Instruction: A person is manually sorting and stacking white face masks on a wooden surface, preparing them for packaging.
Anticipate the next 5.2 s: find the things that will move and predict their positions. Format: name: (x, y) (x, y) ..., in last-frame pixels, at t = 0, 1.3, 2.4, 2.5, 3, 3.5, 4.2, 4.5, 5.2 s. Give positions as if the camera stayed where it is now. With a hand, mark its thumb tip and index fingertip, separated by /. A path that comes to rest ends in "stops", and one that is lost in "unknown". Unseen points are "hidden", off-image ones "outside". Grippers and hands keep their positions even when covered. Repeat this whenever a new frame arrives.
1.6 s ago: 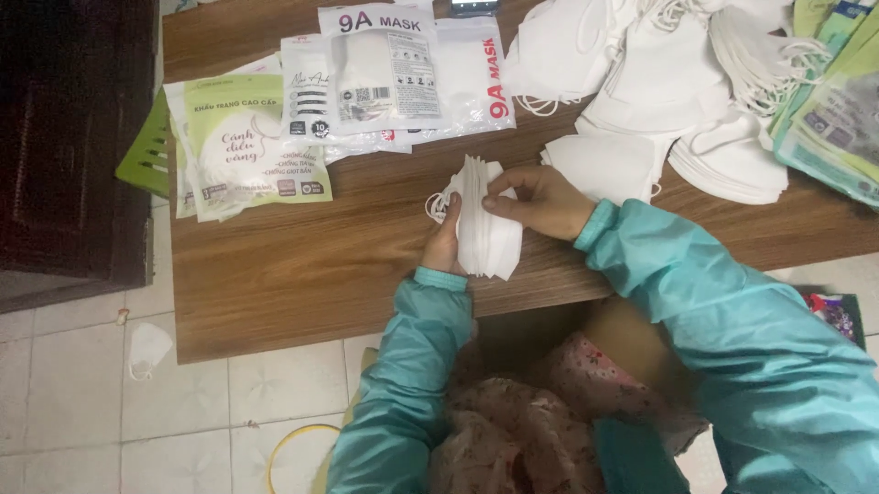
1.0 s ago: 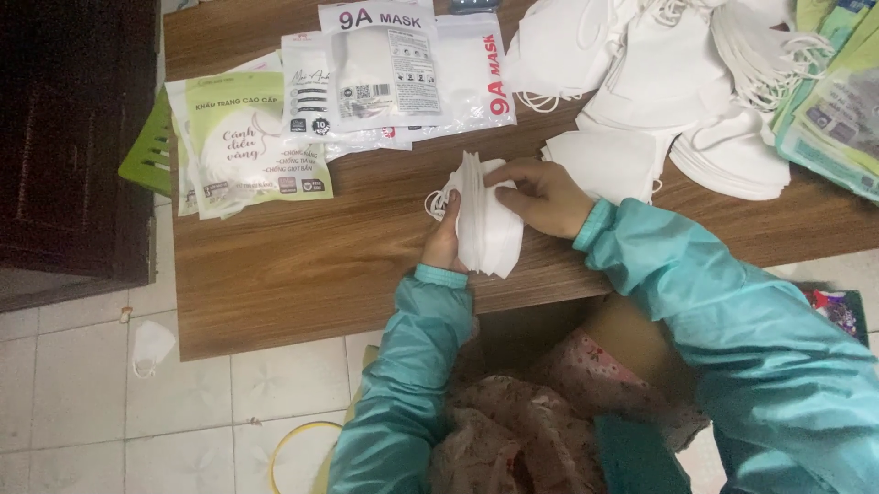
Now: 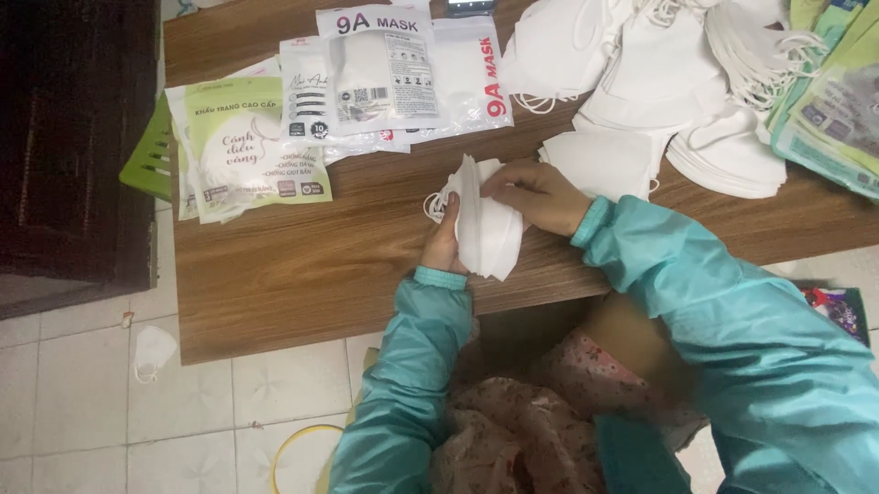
left hand: (455, 195)/(478, 192) (449, 194)/(479, 192) (453, 200)/(474, 192) (453, 199)/(475, 192) (454, 198)/(472, 192) (456, 197)/(473, 191) (453, 196)/(471, 189) (458, 196)/(476, 188) (493, 226)/(465, 202)
right hand: (500, 189)/(488, 192) (486, 201)/(485, 194) (489, 193)/(485, 193) (486, 192)/(487, 191) (496, 193)/(482, 171) (486, 191)/(484, 183) (502, 191)/(482, 172) (491, 184)/(485, 177) (500, 235)/(493, 198)

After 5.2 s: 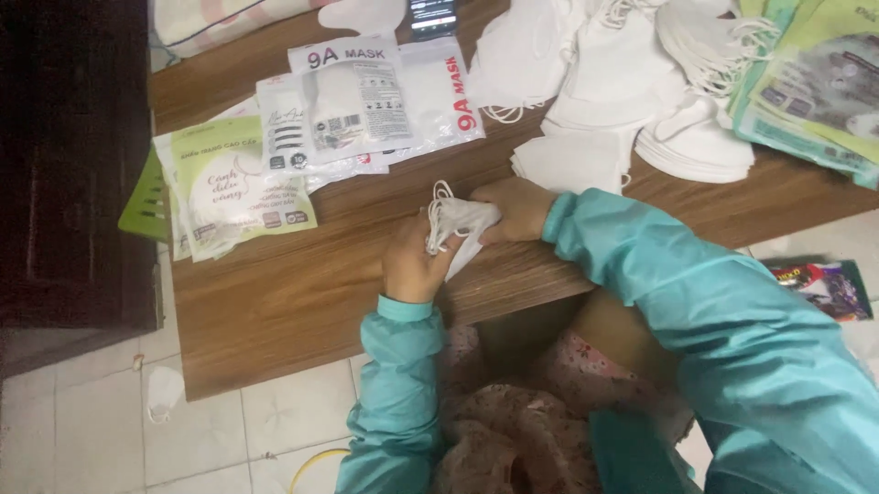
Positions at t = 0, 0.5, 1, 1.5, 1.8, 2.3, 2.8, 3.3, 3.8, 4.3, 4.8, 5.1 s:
stack of white face masks: (460, 224) (440, 220) (433, 228) (430, 231) (409, 225) (342, 224) (488, 113) (525, 86) (498, 121) (441, 208) (449, 217) (433, 247)
light green mask pouch: (821, 75) (821, 75) (861, 74) (872, 55) (637, 56) (446, 209) (431, 218) (413, 231) (420, 239) (399, 247) (386, 246) (389, 233)
left hand: (465, 234)/(437, 213) (442, 233)/(404, 206) (426, 244)/(405, 228) (430, 245)/(407, 224) (408, 242)/(374, 222) (356, 228)/(307, 238) (455, 242)/(419, 208) (440, 238)/(425, 215) (454, 223)/(441, 196) (423, 221)/(415, 206) (421, 226)/(408, 205) (431, 225)/(422, 196)
right hand: (477, 241)/(469, 205) (542, 129)/(525, 110) (768, 150)/(794, 100) (829, 74)/(834, 76) (622, 71)/(621, 41) (451, 178)/(429, 155) (524, 122)/(518, 89) (557, 92)/(550, 65) (525, 129)/(511, 102) (458, 204)/(449, 180) (458, 214)/(451, 189) (443, 242)/(425, 224)

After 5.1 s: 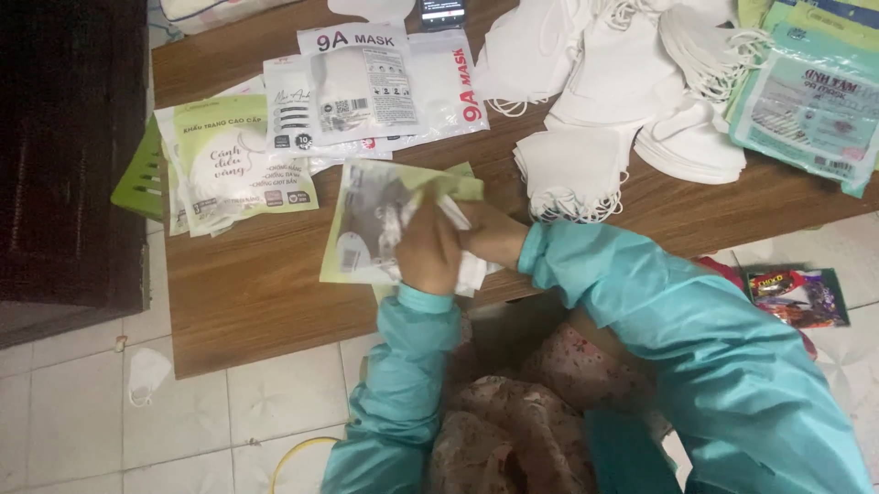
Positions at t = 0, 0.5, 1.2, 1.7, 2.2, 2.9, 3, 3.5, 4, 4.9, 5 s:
stack of white face masks: (439, 240) (427, 219) (217, 135) (263, 126) (250, 132) stops
light green mask pouch: (398, 224) (439, 219) (219, 124) (266, 120) (253, 127) stops
light green mask pouch: hidden (468, 270) (429, 232) (457, 209) (767, 41) (726, 53) stops
small stack of white face masks: hidden hidden hidden hidden hidden (547, 173) (545, 173) (513, 223) (487, 216) (488, 227) (479, 227)
left hand: (439, 218)/(431, 189) (422, 224)/(359, 208) (243, 187)/(225, 148) (295, 194)/(266, 125) (479, 227)/(475, 197) (474, 231)/(478, 217) (474, 230)/(479, 216) (468, 219)/(467, 198) (442, 217)/(449, 206) (452, 225)/(455, 212) (444, 222)/(443, 211)
right hand: (448, 237)/(430, 218) (479, 216)/(460, 203) (458, 215)/(467, 167) (475, 202)/(475, 176) (770, 49)/outside (545, 172)/(545, 142) (544, 170)/(545, 147) (504, 215)/(495, 193) (499, 180)/(489, 166) (488, 201)/(481, 202) (491, 199)/(484, 195)

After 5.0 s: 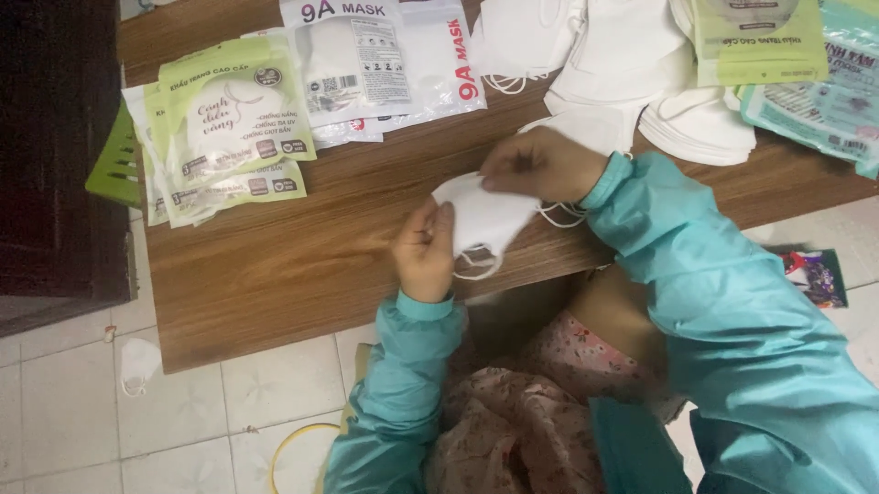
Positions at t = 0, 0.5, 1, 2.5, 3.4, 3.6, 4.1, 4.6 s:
small stack of white face masks: (481, 217) (447, 212) (444, 213) (448, 210) (452, 211) (467, 216) (467, 214) (459, 217)
white face mask: (584, 129) (556, 153) (555, 143) hidden hidden hidden hidden hidden
white face mask: hidden hidden hidden (559, 153) (496, 199) (487, 209) (472, 212) hidden
white face mask: hidden hidden hidden hidden (590, 127) (590, 127) (590, 127) (561, 151)
left hand: (443, 212)/(442, 200) (413, 212)/(409, 197) (412, 214)/(408, 200) (413, 212)/(409, 195) (421, 205)/(420, 192) (431, 205)/(432, 191) (435, 208)/(431, 194) (423, 214)/(423, 201)
right hand: (493, 187)/(486, 182) (560, 151)/(565, 122) (562, 115)/(553, 98) (569, 149)/(563, 111) (506, 186)/(498, 167) (491, 195)/(488, 180) (490, 197)/(487, 175) (574, 141)/(564, 111)

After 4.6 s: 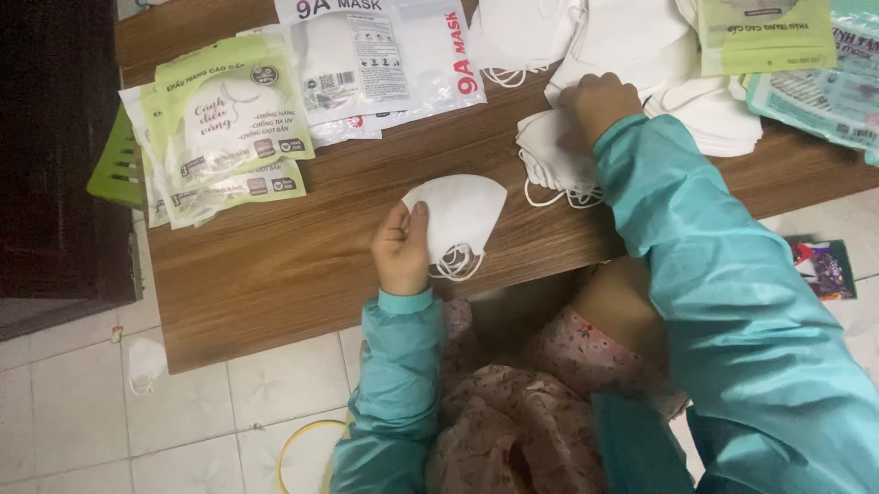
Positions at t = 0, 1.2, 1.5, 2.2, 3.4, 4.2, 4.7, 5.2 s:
small stack of white face masks: (457, 213) (489, 206) (491, 205) (491, 206) (485, 200) (490, 200) (489, 201) (484, 210)
white face mask: (560, 144) (494, 201) hidden hidden hidden hidden hidden hidden
white face mask: hidden (569, 137) (569, 137) (565, 142) (497, 188) hidden hidden hidden
white face mask: hidden hidden hidden hidden (594, 122) (562, 143) (561, 142) (523, 167)
left hand: (421, 210)/(421, 198) (456, 181)/(459, 178) (456, 188)/(457, 184) (455, 190)/(455, 186) (439, 182)/(451, 180) (447, 186)/(453, 180) stops
right hand: (575, 134)/(565, 103) (491, 190)/(492, 179) (574, 124)/(569, 93) (596, 122)/(586, 98) (511, 166)/(514, 156) (585, 142)/(569, 99) (581, 118)/(577, 103) (533, 147)/(534, 137)

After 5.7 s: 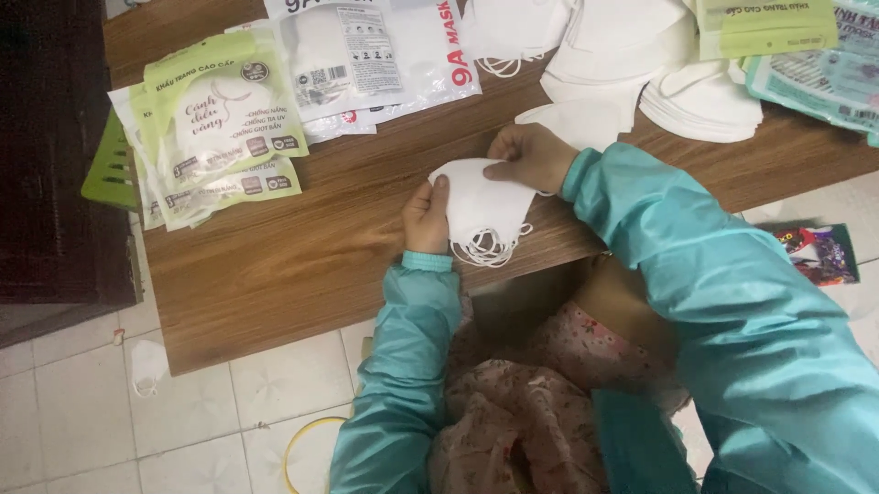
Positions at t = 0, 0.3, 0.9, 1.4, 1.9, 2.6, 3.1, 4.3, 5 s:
white face mask: (577, 123) (577, 123) (559, 139) (562, 139) (532, 152) (489, 196) hidden hidden hidden
white face mask: hidden hidden hidden hidden hidden (548, 154) (563, 148) (497, 207) (497, 208)
left hand: (437, 181)/(446, 179) (444, 185)/(449, 178) (446, 185)/(451, 178) (446, 185)/(452, 179) (445, 185)/(450, 178) (452, 188)/(451, 177) stops
right hand: (490, 176)/(494, 165) (550, 130)/(545, 106) (576, 122)/(571, 102) (585, 107)/(581, 95) (547, 121)/(536, 116) (537, 135)/(528, 128) (579, 117)/(573, 111) (551, 139)/(546, 109) (560, 143)/(543, 131)

